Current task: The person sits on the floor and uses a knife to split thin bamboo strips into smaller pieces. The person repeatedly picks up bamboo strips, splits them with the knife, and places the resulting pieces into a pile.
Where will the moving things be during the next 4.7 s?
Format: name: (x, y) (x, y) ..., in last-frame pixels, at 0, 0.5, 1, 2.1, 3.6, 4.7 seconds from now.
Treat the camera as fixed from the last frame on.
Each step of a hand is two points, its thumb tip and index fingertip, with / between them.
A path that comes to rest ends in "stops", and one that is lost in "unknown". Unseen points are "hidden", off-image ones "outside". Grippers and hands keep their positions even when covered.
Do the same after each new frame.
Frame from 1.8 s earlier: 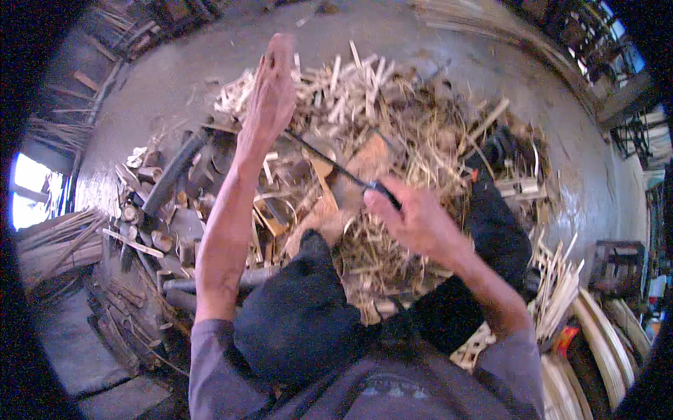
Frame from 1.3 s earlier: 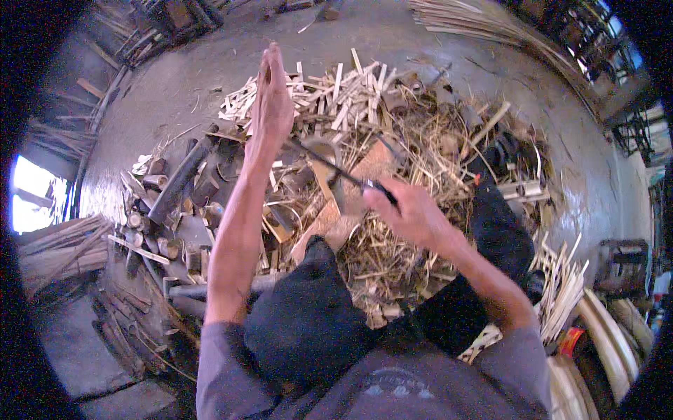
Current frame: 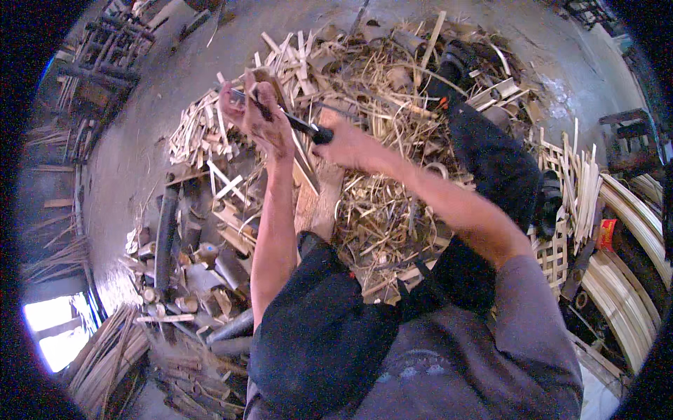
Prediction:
large knife with black handle: (292, 121) (340, 121) (337, 133) (289, 228) (341, 201) (314, 217)
wide gray-green bamboo section: (289, 134) (403, 110) (377, 92) stops
thin bamboo strip: hidden (259, 170) (235, 194) (274, 203) (272, 194) (276, 204)
left hand: (277, 78)/(262, 66) (195, 128)/(210, 119) (149, 199)/(171, 177) (189, 223)/(221, 212) (198, 201)/(210, 200) (202, 205)/(211, 206)
right hand: (329, 148)/(339, 143) (368, 132)/(375, 118) (356, 164)/(368, 159) (316, 245)/(324, 241) (355, 217)/(362, 220) (332, 235)/(339, 230)

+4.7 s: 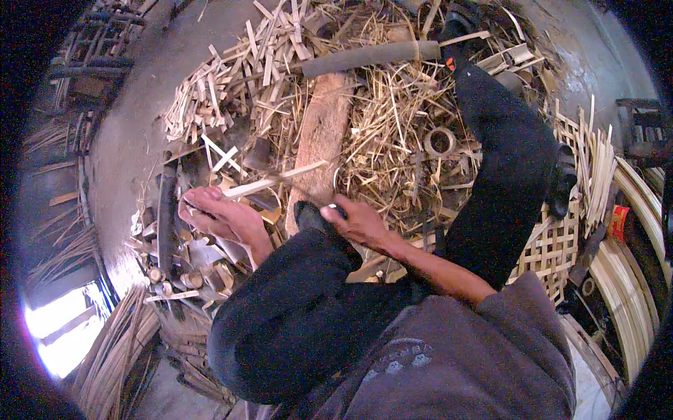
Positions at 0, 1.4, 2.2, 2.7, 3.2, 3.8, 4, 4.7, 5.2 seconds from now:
large knife with black handle: (307, 193) (344, 174) (271, 197) (332, 183) (275, 184) (311, 184) (280, 187) (316, 183) (326, 183)
thin bamboo strip: (261, 185) (252, 165) (269, 187) (253, 179) (256, 184) (252, 184) (259, 182) (269, 178) (262, 180)
left hand: (184, 195)/(195, 194) (244, 157)/(250, 157) (186, 210)/(216, 201) (176, 210)/(197, 189) (181, 217)/(210, 206) (178, 198)/(204, 190) (185, 201)/(214, 201) (197, 202)/(226, 205) (195, 199)/(219, 198)
right hand: (327, 212)/(335, 205) (359, 192)/(364, 196) (316, 215)/(323, 208) (339, 199)/(345, 197) (322, 205)/(329, 200) (327, 200)/(333, 197) (311, 204)/(320, 201) (324, 197)/(333, 195) (332, 198)/(342, 194)

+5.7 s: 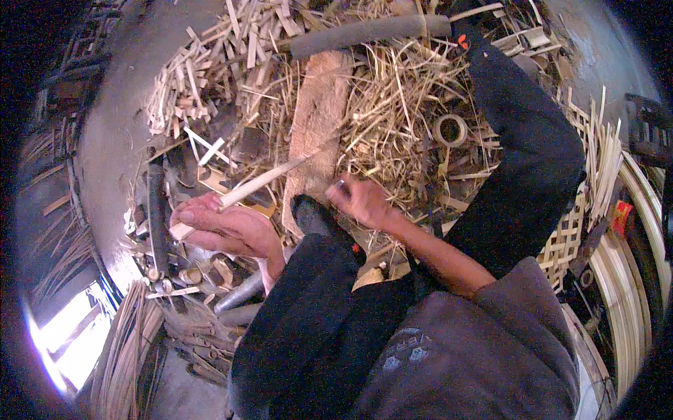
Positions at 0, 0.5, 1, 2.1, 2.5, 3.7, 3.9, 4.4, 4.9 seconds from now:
large knife with black handle: (324, 171) (328, 160) (335, 153) (245, 154) (243, 166) (221, 161) (233, 169) (237, 166) (245, 146)
thin bamboo strip: (248, 189) (253, 187) (234, 182) (295, 162) (294, 163) (288, 163) (290, 172) (291, 169) (294, 166)
left hand: (181, 216)/(203, 208) (163, 242)/(197, 224) (161, 227)/(174, 197) (309, 169)/(294, 157) (309, 171)/(294, 153) (309, 184)/(293, 153) (304, 187)/(289, 162) (301, 181)/(286, 159) (303, 179)/(283, 155)
right hand: (332, 195)/(343, 186) (334, 178)/(345, 173) (352, 173)/(358, 171) (306, 211)/(304, 215) (304, 214)/(325, 250) (290, 253)/(278, 194) (293, 247)/(285, 199) (293, 244)/(288, 193) (311, 233)/(295, 179)

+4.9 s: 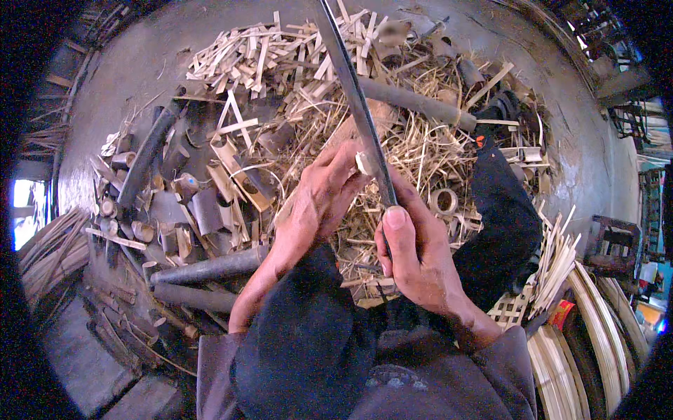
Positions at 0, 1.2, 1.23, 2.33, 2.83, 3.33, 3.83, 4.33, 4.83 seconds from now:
large knife with black handle: (364, 126) (329, 185) (326, 184) (307, 171) (358, 182) (432, 126) (389, 128) stops
thin bamboo strip: (364, 164) (276, 163) (278, 163) (291, 170) (306, 145) (331, 118) (369, 148) (374, 150) (378, 151)
left hand: (365, 176)/(359, 152) (200, 148)/(219, 151) (204, 147)/(223, 152) (222, 163)/(235, 168) (223, 120)/(255, 90) (323, 106)/(345, 112) (361, 142)/(373, 149) (367, 145)/(380, 146) (366, 145)/(378, 147)
right hand: (383, 206)/(376, 169) (338, 214)/(343, 219) (332, 216)/(339, 218) (339, 200)/(345, 201) (364, 203)/(360, 212) (423, 190)/(434, 146) (420, 171)/(396, 214) (419, 172)/(396, 219) (403, 186)/(391, 155)

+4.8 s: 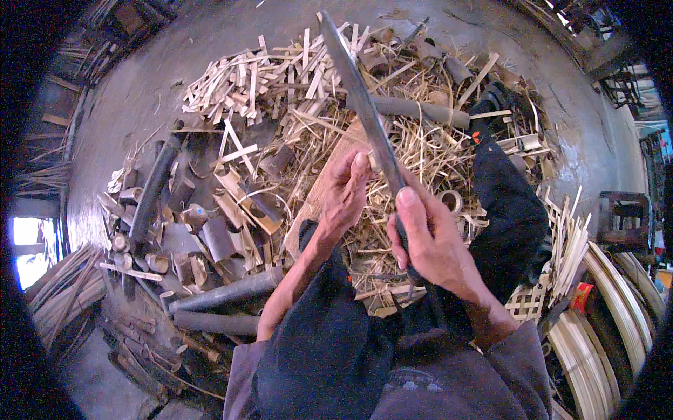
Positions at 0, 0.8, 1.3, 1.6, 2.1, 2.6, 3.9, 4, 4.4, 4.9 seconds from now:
large knife with black handle: (376, 136) (355, 132) (343, 155) (352, 150) (395, 130) (414, 133) (402, 116) (371, 131) (346, 177) (346, 183)
thin bamboo strip: (373, 161) (350, 160) (351, 154) (353, 149) (379, 146) (403, 144) (397, 137) (370, 143) (370, 138) (371, 143)
left hand: (361, 157)/(374, 156) (351, 174)/(343, 156) (299, 207)/(287, 190) (363, 142)/(350, 113) (399, 104)/(386, 91) (427, 111)/(415, 102) (398, 117)/(383, 112) (400, 107)/(385, 99) (394, 99)/(384, 96) (395, 97)/(383, 99)
right hand: (399, 193)/(385, 164) (385, 192)/(373, 154) (376, 186)/(375, 212) (369, 172)/(358, 164) (392, 159)/(388, 139) (411, 157)/(411, 145) (395, 137)/(392, 139) (367, 158)/(368, 154) (352, 201)/(357, 197) (352, 206)/(359, 199)

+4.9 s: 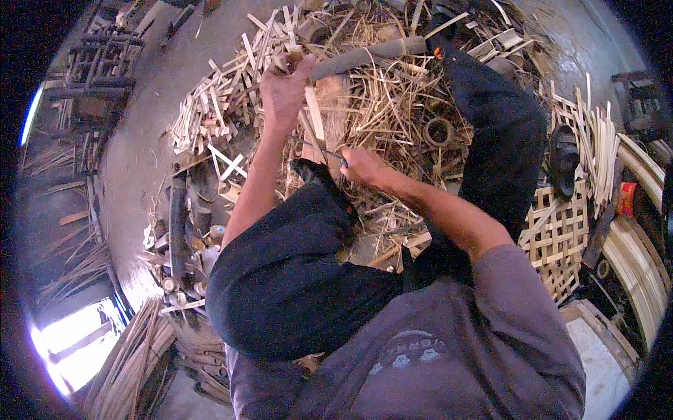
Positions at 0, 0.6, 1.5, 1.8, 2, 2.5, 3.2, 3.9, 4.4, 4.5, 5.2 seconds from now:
large knife with black handle: (329, 153) (323, 150) (327, 165) (313, 169) (309, 159) (325, 188) (342, 169) (346, 172) (371, 175) (333, 194) (358, 186)
thin bamboo strip: (312, 111) (300, 120) (300, 118) (281, 136) (267, 154) (259, 181) (259, 178) (254, 191) (259, 184) (256, 188) (267, 184)
left hand: (310, 60)/(304, 67) (292, 68)/(289, 71) (286, 61)/(280, 66) (253, 80)/(252, 88) (225, 114)/(222, 122) (225, 165)/(223, 171) (204, 163)/(207, 169) (198, 197)/(191, 199) (198, 197)/(201, 189) (203, 196)/(202, 190) (205, 193)/(204, 189)
right hand: (343, 173)/(349, 164) (333, 166)/(344, 160) (355, 177)/(361, 166) (344, 183)/(355, 176) (336, 186)/(352, 185) (334, 195)/(347, 198) (362, 188)/(375, 197) (370, 206)/(377, 188) (387, 219)/(391, 204) (364, 225)/(369, 213) (366, 210)/(371, 207)

